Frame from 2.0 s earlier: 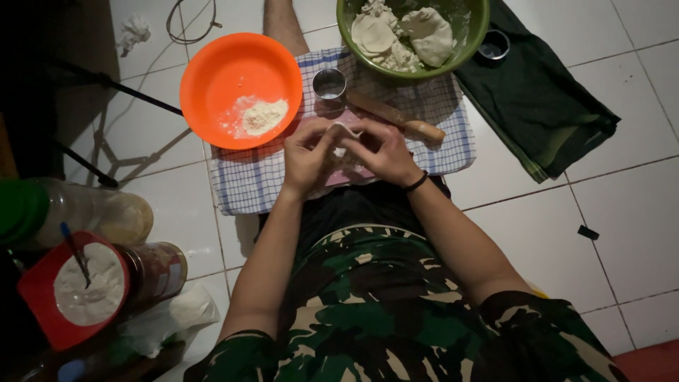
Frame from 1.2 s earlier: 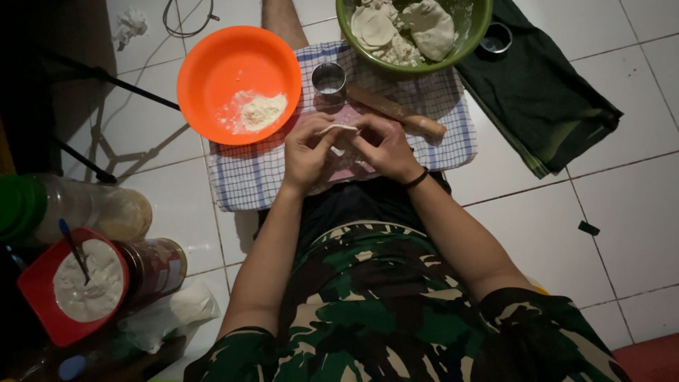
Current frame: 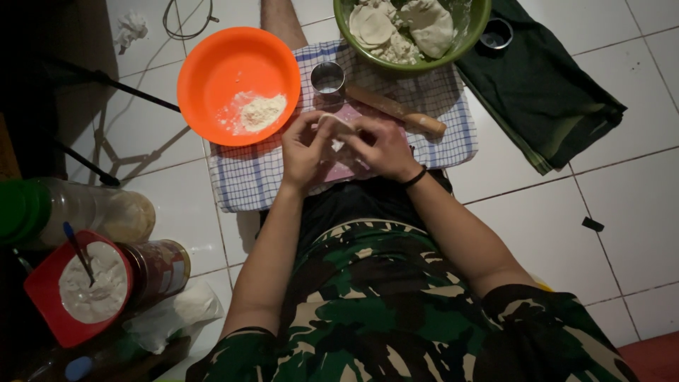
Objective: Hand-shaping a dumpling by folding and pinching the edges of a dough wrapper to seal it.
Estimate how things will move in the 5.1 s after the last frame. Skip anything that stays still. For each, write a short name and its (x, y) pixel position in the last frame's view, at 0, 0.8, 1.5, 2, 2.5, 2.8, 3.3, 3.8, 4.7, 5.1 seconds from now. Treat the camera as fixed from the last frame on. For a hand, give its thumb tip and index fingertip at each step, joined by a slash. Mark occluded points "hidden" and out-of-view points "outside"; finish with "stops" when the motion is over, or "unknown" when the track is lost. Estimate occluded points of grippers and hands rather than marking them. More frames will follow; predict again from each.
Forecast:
left hand: (331, 120)/(330, 114) (346, 126)/(336, 105) (342, 130)/(341, 128) (352, 136)/(338, 113) (345, 128)/(340, 126) (347, 130)/(341, 123) (341, 123)/(336, 118) (341, 127)/(334, 118) (346, 131)/(340, 125) (337, 124)/(334, 120)
right hand: (342, 140)/(345, 132) (348, 125)/(348, 122) (346, 144)/(346, 128) (350, 134)/(345, 130) (351, 140)/(348, 128) (354, 135)/(352, 128) (347, 144)/(345, 129) (354, 131)/(350, 124) (353, 138)/(348, 133) (345, 144)/(346, 134)

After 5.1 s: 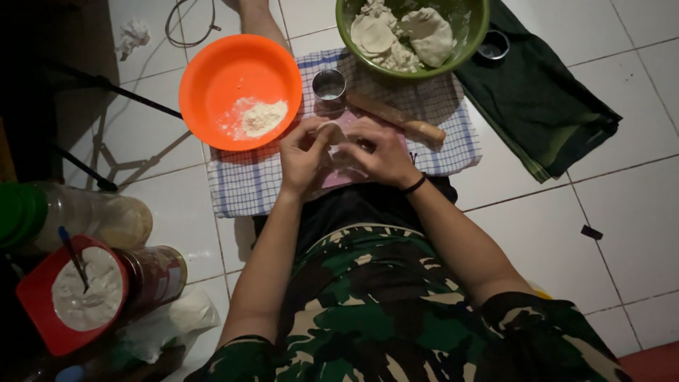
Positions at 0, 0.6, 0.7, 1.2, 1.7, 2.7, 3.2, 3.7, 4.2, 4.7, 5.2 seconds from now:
small round white dough wrapper: (330, 131) (335, 128) (335, 128) (338, 130) (344, 134) (344, 124) (347, 133) (340, 132) (341, 129) (340, 128) (348, 131)
left hand: (334, 129)/(332, 125) (334, 128)/(323, 110) (331, 128)/(323, 116) (332, 127)/(330, 126) (343, 132)/(341, 127) (336, 129)/(335, 114) (351, 138)/(344, 128) (335, 128)/(332, 126) (339, 133)/(336, 107) (323, 121)/(326, 118) (342, 134)/(342, 130)
right hand: (343, 148)/(344, 139) (338, 146)/(339, 125) (336, 142)/(339, 126) (343, 136)/(344, 126) (346, 134)/(348, 132) (350, 133)/(353, 128) (350, 133)/(350, 127) (345, 132)/(342, 118) (348, 132)/(349, 130) (347, 137)/(349, 125) (351, 132)/(354, 127)

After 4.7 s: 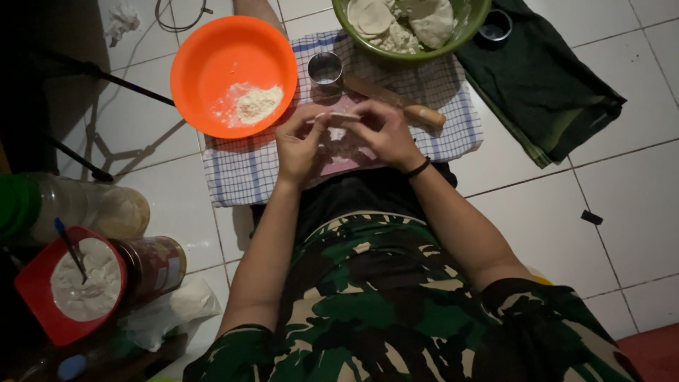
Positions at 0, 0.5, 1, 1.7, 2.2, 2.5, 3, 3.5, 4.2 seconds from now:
left hand: (321, 111)/(324, 108) (340, 125)/(340, 120) (338, 123)/(337, 108) (338, 118)/(336, 110) (331, 114)/(330, 114) (317, 109)/(320, 109) (335, 117)/(327, 99) (333, 119)/(320, 96) (336, 116)/(332, 105)
right hand: (346, 127)/(347, 115) (350, 122)/(352, 117) (347, 124)/(353, 123) (343, 123)/(347, 114) (340, 129)/(340, 112) (336, 138)/(338, 128) (348, 118)/(347, 110) (339, 130)/(341, 123) (344, 120)/(343, 120)

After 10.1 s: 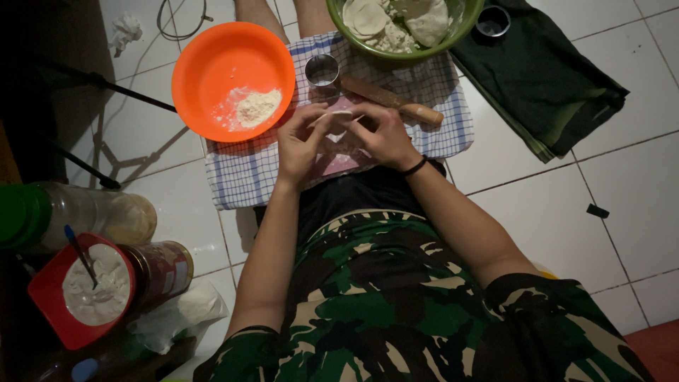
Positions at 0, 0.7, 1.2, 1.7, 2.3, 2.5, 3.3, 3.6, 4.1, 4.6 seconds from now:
left hand: (327, 115)/(326, 107) (326, 115)/(325, 110) (345, 130)/(335, 112) (329, 115)/(326, 112) (344, 127)/(336, 111) (334, 119)/(330, 113) (341, 117)/(336, 98) (332, 110)/(331, 98) (332, 110)/(331, 100) (329, 104)/(328, 98)
right hand: (344, 127)/(342, 117) (337, 135)/(336, 120) (344, 128)/(342, 123) (332, 143)/(332, 122) (346, 124)/(344, 123) (336, 129)/(334, 114) (345, 119)/(343, 113) stops

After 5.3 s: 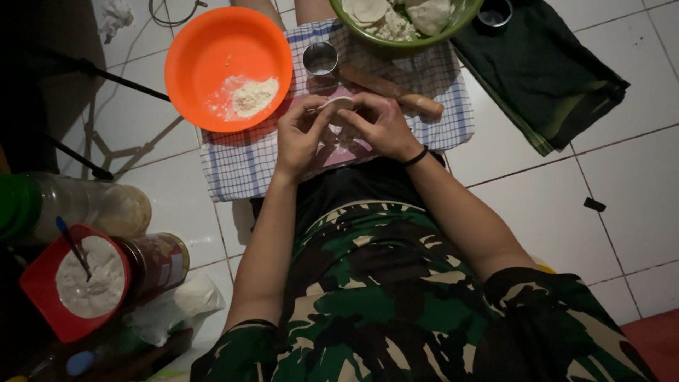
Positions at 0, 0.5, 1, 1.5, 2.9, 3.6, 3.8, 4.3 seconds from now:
left hand: (326, 100)/(325, 95) (326, 103)/(326, 100) (335, 108)/(332, 102) (325, 107)/(323, 103) (340, 113)/(335, 107) (336, 113)/(332, 110) (331, 106)/(329, 105) (334, 103)/(330, 101)

